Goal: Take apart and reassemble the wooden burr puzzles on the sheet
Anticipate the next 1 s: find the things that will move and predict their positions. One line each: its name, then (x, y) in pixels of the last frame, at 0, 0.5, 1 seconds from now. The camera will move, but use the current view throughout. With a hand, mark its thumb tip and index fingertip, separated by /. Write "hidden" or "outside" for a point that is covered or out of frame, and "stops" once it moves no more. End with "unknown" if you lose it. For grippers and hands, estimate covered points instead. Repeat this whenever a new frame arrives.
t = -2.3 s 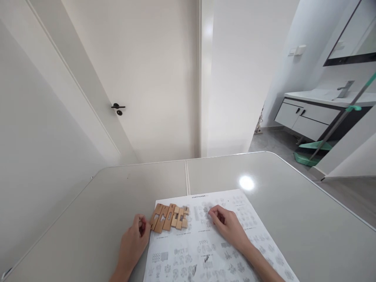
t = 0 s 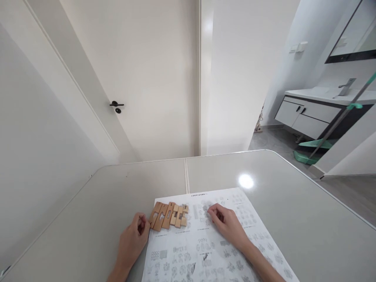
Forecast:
left hand: (146, 222)/(144, 224) (146, 222)/(145, 224) (157, 215)/(153, 211)

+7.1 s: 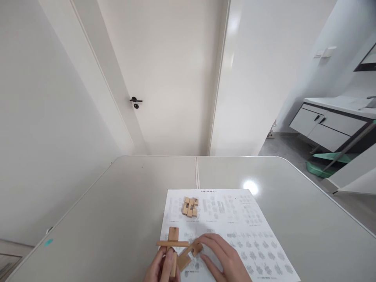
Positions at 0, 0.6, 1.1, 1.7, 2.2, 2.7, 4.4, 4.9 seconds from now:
dark wooden burr puzzle: hidden hidden (184, 238) (193, 236) (195, 235) (195, 235) (211, 243) (242, 213)
dark wooden puzzle slat: (189, 254) (204, 242) (227, 242) (230, 244) (225, 237) (214, 233) hidden hidden
right hand: (204, 254)/(198, 240) (208, 239)/(205, 241) (227, 225)/(224, 237) (226, 223)/(224, 240) (226, 227)/(222, 243) (218, 225)/(206, 230) (221, 241)/(220, 251) (247, 216)/(244, 227)

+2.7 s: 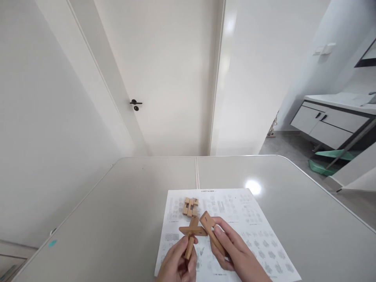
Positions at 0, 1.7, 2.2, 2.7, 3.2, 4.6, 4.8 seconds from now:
dark wooden burr puzzle: (192, 233) (207, 241) (239, 212) (252, 196) (247, 194) stops
light wooden burr puzzle: (191, 207) (191, 207) (191, 207) (194, 206) (200, 209) (208, 217) (209, 220)
left hand: (186, 235)/(195, 246) (203, 245)/(211, 263) (201, 213)/(198, 218) (197, 211)/(191, 196) (205, 224)/(203, 200) (212, 233)/(208, 204) (214, 235)/(210, 206)
right hand: (215, 223)/(204, 230) (219, 240)/(218, 250) (246, 215)/(243, 226) (251, 196)/(254, 199) (224, 215)/(223, 212) (226, 215)/(213, 218) (221, 218)/(214, 223)

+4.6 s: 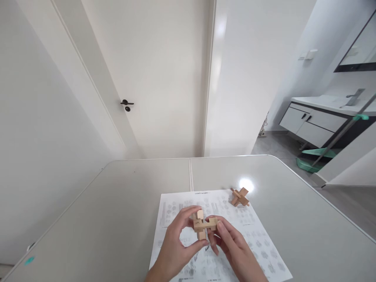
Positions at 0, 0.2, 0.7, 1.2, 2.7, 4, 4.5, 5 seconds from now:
light wooden burr puzzle: (201, 225) (203, 227) (201, 229) (199, 232) (202, 232) (207, 249) (206, 251) (203, 252)
light notched wooden piece: (207, 224) (203, 227) (201, 231) (201, 231) (216, 233) (210, 242) (209, 244) (205, 246)
left hand: (206, 240)/(202, 210) (208, 243)/(204, 212) (207, 247)/(202, 216) (205, 249)/(197, 215) (208, 251)/(202, 213) (204, 230)/(205, 244) (204, 232)/(205, 243) (199, 235)/(202, 244)
right hand: (219, 221)/(206, 224) (215, 225)/(208, 229) (212, 231)/(207, 233) (211, 233)/(209, 240) (224, 239)/(219, 231) (219, 247)/(210, 241) (217, 250)/(207, 243) (215, 249)/(205, 244)

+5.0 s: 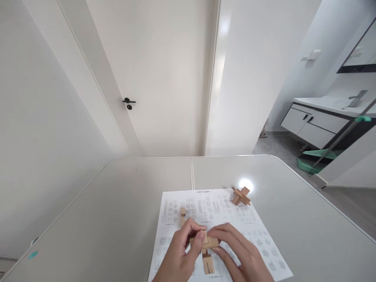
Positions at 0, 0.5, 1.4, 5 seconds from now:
light wooden burr puzzle: (206, 247) (173, 245) (201, 251) (250, 212)
light notched wooden piece: (208, 242) (173, 241) hidden hidden
light notched wooden piece: (183, 216) (183, 216) (213, 251) hidden
left hand: (202, 231)/(205, 240) (184, 261)/(175, 234) (200, 266)/(204, 231) (160, 220)/(158, 208)
right hand: (217, 245)/(208, 240) (195, 244)/(192, 229) (220, 257)/(208, 243) unknown

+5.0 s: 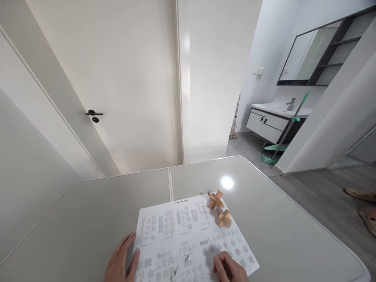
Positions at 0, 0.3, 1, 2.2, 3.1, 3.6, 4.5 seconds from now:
dark wooden burr puzzle: (216, 201) (216, 201) (212, 199) (192, 257) (200, 250) (200, 256) (191, 260)
left hand: (137, 252)/(134, 237) (136, 252)/(134, 236) (135, 254)/(135, 238) outside/(192, 237) outside/(198, 227) outside/(200, 234) outside/(194, 237)

